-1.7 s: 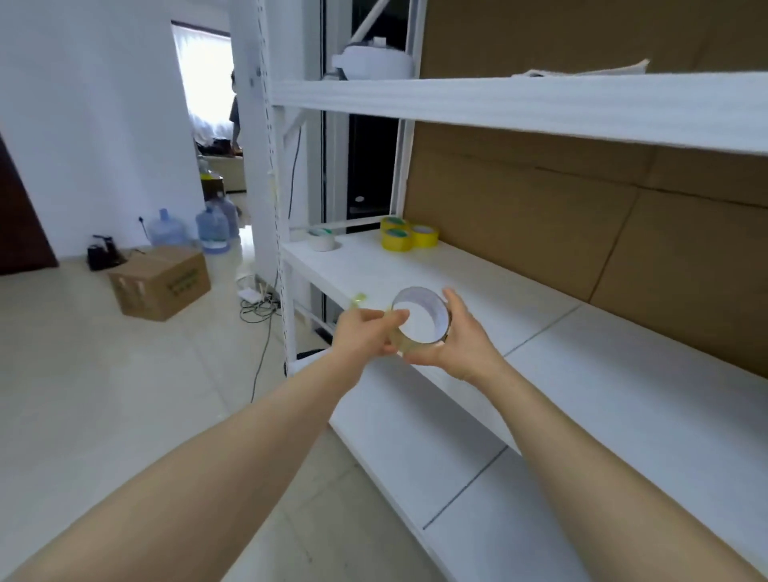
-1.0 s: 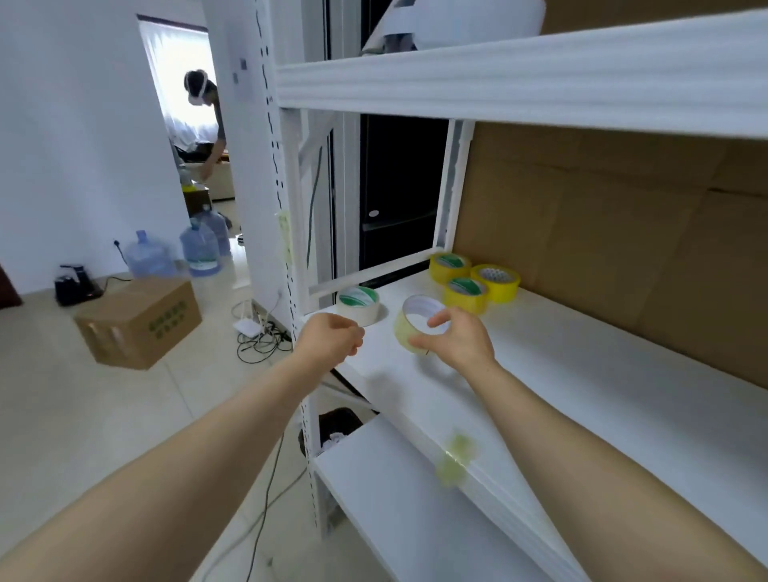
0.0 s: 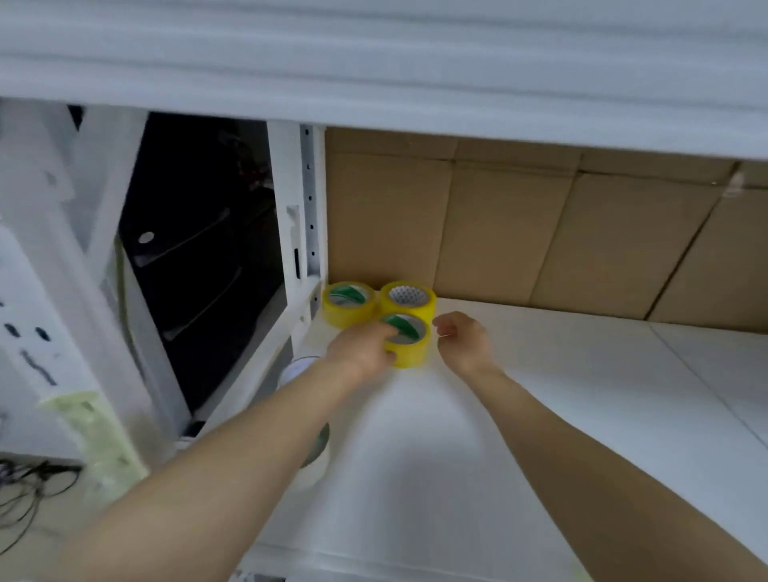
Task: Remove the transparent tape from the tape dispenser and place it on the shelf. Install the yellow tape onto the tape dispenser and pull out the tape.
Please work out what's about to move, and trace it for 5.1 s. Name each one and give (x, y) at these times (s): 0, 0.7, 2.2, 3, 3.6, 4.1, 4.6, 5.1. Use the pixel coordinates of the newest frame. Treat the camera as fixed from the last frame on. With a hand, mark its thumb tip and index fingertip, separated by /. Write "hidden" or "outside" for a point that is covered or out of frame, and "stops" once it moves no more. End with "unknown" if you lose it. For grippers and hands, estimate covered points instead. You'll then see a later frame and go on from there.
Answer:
yellow tape roll: (406, 338) (482, 330) outside outside outside outside outside outside
left hand: (395, 351)/(396, 333) (480, 309)/(482, 317) outside outside outside outside outside outside
right hand: (453, 342)/(435, 323) (535, 345)/(522, 338) outside outside outside outside outside outside

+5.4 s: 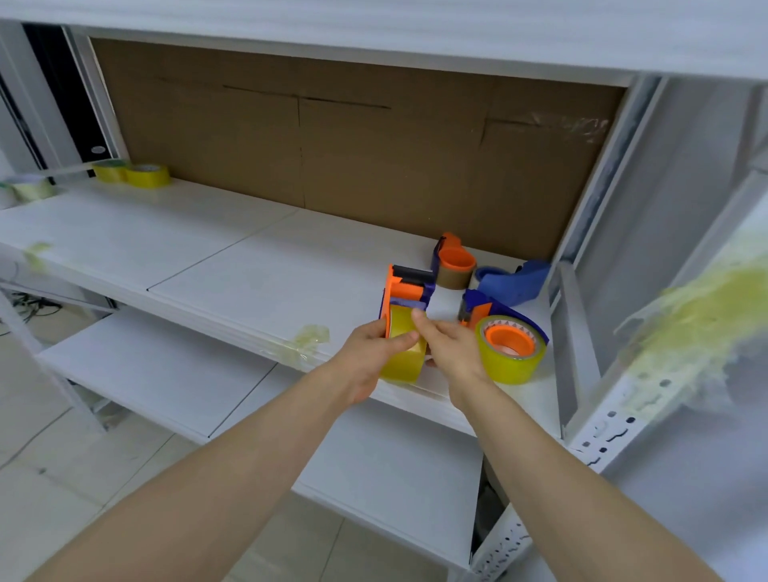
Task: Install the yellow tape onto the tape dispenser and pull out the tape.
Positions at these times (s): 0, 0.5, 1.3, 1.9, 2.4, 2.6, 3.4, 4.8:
yellow tape roll: (404, 344) (406, 350) (394, 351) (391, 356) (396, 359) (390, 360) (390, 364) (394, 368)
blue and orange tape dispenser: (407, 308) (397, 309) (391, 312) (391, 315) stops
left hand: (419, 334)/(422, 327) (403, 340)/(396, 342) (396, 354)/(387, 338) (391, 343)/(384, 339) (394, 360)/(393, 347) (387, 350)/(388, 347) (385, 361)/(392, 352) (393, 368)/(399, 350)
right hand: (417, 308)/(409, 325) (422, 316)/(420, 332) (413, 332)/(408, 337) (410, 343)/(407, 342) (410, 334)/(410, 335) (400, 359)/(403, 355) (395, 360)/(411, 314) (397, 350)/(391, 331)

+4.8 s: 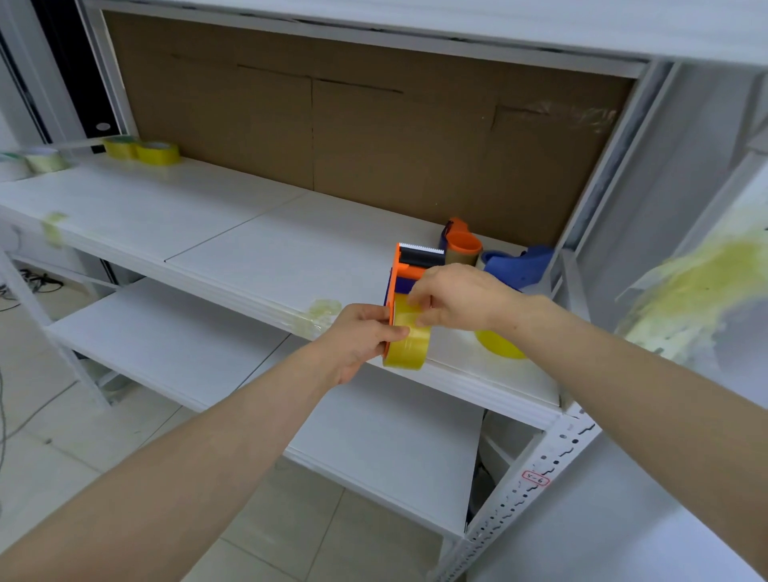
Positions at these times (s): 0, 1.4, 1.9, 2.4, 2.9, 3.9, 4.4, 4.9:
yellow tape roll: (408, 335) (422, 308) (412, 325) (410, 335) (400, 331) (392, 337) (381, 340) (375, 349)
blue and orange tape dispenser: (407, 290) (439, 289) (435, 301) (431, 307) (425, 306) (415, 314) (406, 318) (401, 322)
left hand: (407, 335)/(413, 320) (442, 278)/(427, 297) (426, 277)/(407, 305) (431, 292)/(409, 308) (412, 280)/(394, 304) (406, 294)/(390, 321) (396, 300)/(380, 310) (394, 302)/(377, 318)
right hand: (412, 317)/(406, 301) (456, 255)/(459, 262) (454, 251)/(468, 266) (459, 266)/(466, 284) (450, 256)/(460, 263) (442, 273)/(450, 275) (433, 278)/(446, 286) (424, 275)/(436, 282)

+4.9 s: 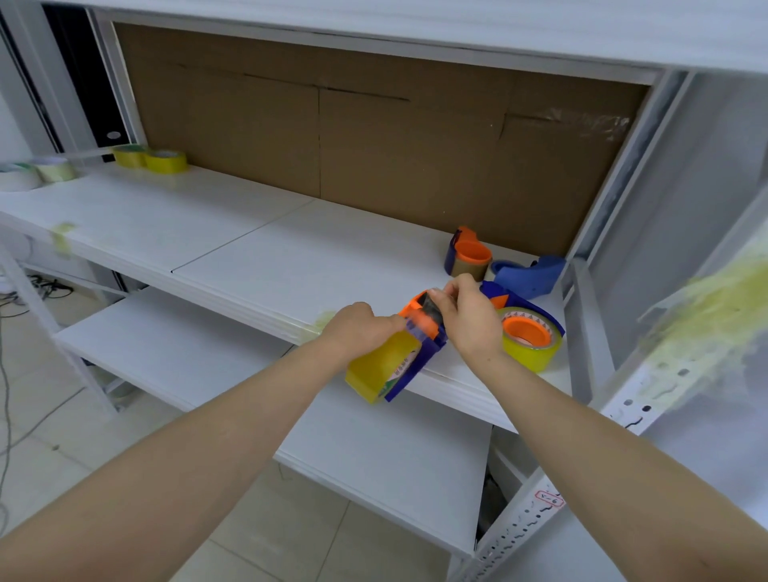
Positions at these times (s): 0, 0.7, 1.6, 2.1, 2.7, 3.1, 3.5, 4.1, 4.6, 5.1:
yellow tape roll: (383, 365) (390, 373) (399, 347) (398, 345) (399, 341) (404, 340) (403, 340) (414, 328) (414, 326) (404, 326)
blue and orange tape dispenser: (410, 337) (414, 341) (424, 324) (427, 323) (424, 317) (430, 315) (429, 315) (441, 305) (441, 303) (432, 304)
left hand: (403, 317)/(385, 332) (408, 314)/(398, 322) (411, 315)/(391, 310) (416, 304)/(395, 315) (413, 288)/(392, 319) (417, 291)/(395, 319) (423, 289)/(398, 318) (418, 281)/(406, 294) (430, 269)/(410, 300) (406, 261)/(395, 294)
right hand: (434, 288)/(446, 295) (429, 290)/(441, 294) (456, 271)/(467, 279) (463, 268)/(471, 282) (446, 266)/(454, 275) (463, 264)/(471, 271) (459, 257)/(469, 263) (480, 244)/(489, 250) (481, 240)/(488, 246) (480, 238)/(490, 245)

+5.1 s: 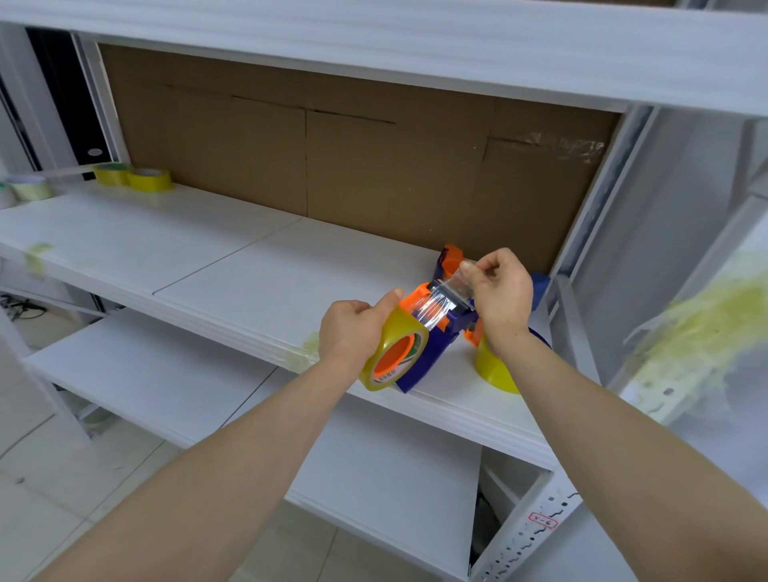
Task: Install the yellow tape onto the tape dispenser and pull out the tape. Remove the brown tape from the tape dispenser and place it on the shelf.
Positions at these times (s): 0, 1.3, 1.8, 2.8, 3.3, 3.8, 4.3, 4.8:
yellow tape roll: (395, 349) (402, 347) (404, 350) (433, 320) (433, 335) (438, 325) stops
blue and orange tape dispenser: (422, 326) (429, 321) (431, 324) (437, 297) (430, 314) (432, 307) stops
blue and orange tape dispenser: (449, 260) (449, 260) (449, 260) (449, 260) (449, 260) (447, 264) (413, 229) (330, 269)
brown tape roll: (460, 281) (460, 281) (460, 281) (460, 281) (460, 281) (450, 288) (418, 252) (343, 287)
left hand: (396, 283)/(385, 316) (388, 282)/(386, 304) (388, 286)/(381, 306) (364, 274)/(370, 296) (371, 272)/(382, 292) (363, 258)/(370, 274) (331, 260)/(341, 265) (328, 285)/(321, 282)
right hand: (468, 259)/(477, 266) (447, 276)/(448, 282) (453, 288)/(451, 288) (452, 310)/(458, 292) (438, 317)/(442, 316) (446, 268)/(450, 262) (418, 233)/(422, 234) (370, 285)/(355, 287)

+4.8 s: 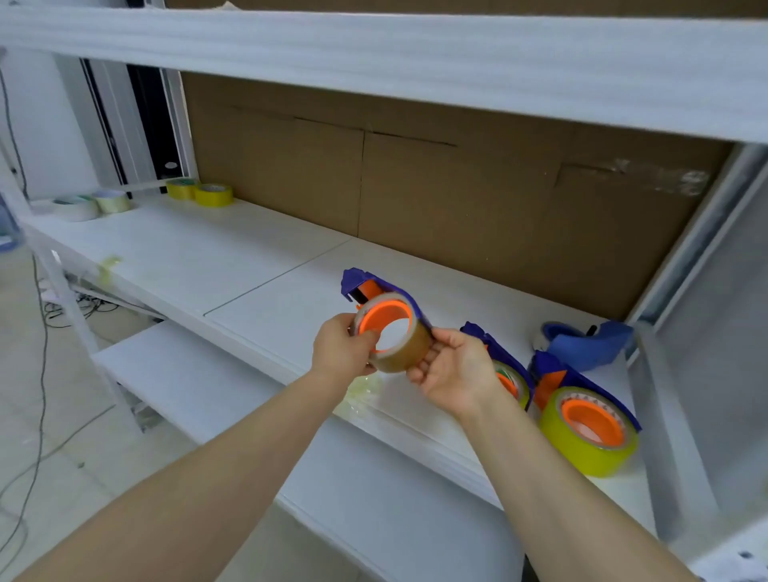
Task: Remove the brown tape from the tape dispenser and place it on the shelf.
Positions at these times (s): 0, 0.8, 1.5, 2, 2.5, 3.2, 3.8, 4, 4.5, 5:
blue and orange tape dispenser: (382, 312) (414, 372) (397, 363) (432, 366) (417, 367) (410, 374) (406, 366) (400, 378) (411, 385) (409, 371)
brown tape roll: (394, 332) (419, 400) (397, 385) (375, 349) (351, 344) (350, 352) (354, 344) (373, 367) (376, 360) (353, 353)
left hand: (377, 330)/(370, 325) (390, 387)/(399, 372) (378, 372)/(381, 370) (364, 348)/(360, 347) (343, 355)/(347, 356) (341, 364)/(344, 364) (352, 354)/(358, 360) (372, 358)/(376, 354) (370, 359)/(372, 366) (342, 356)/(340, 354)
right hand: (424, 334)/(408, 336) (442, 380)/(440, 385) (430, 358)/(432, 347) (457, 357)/(460, 345) (411, 399)/(433, 331) (403, 398)/(420, 354) (428, 360)/(426, 350) (420, 357)/(407, 356) (449, 372)/(437, 337) (409, 392)/(398, 379)

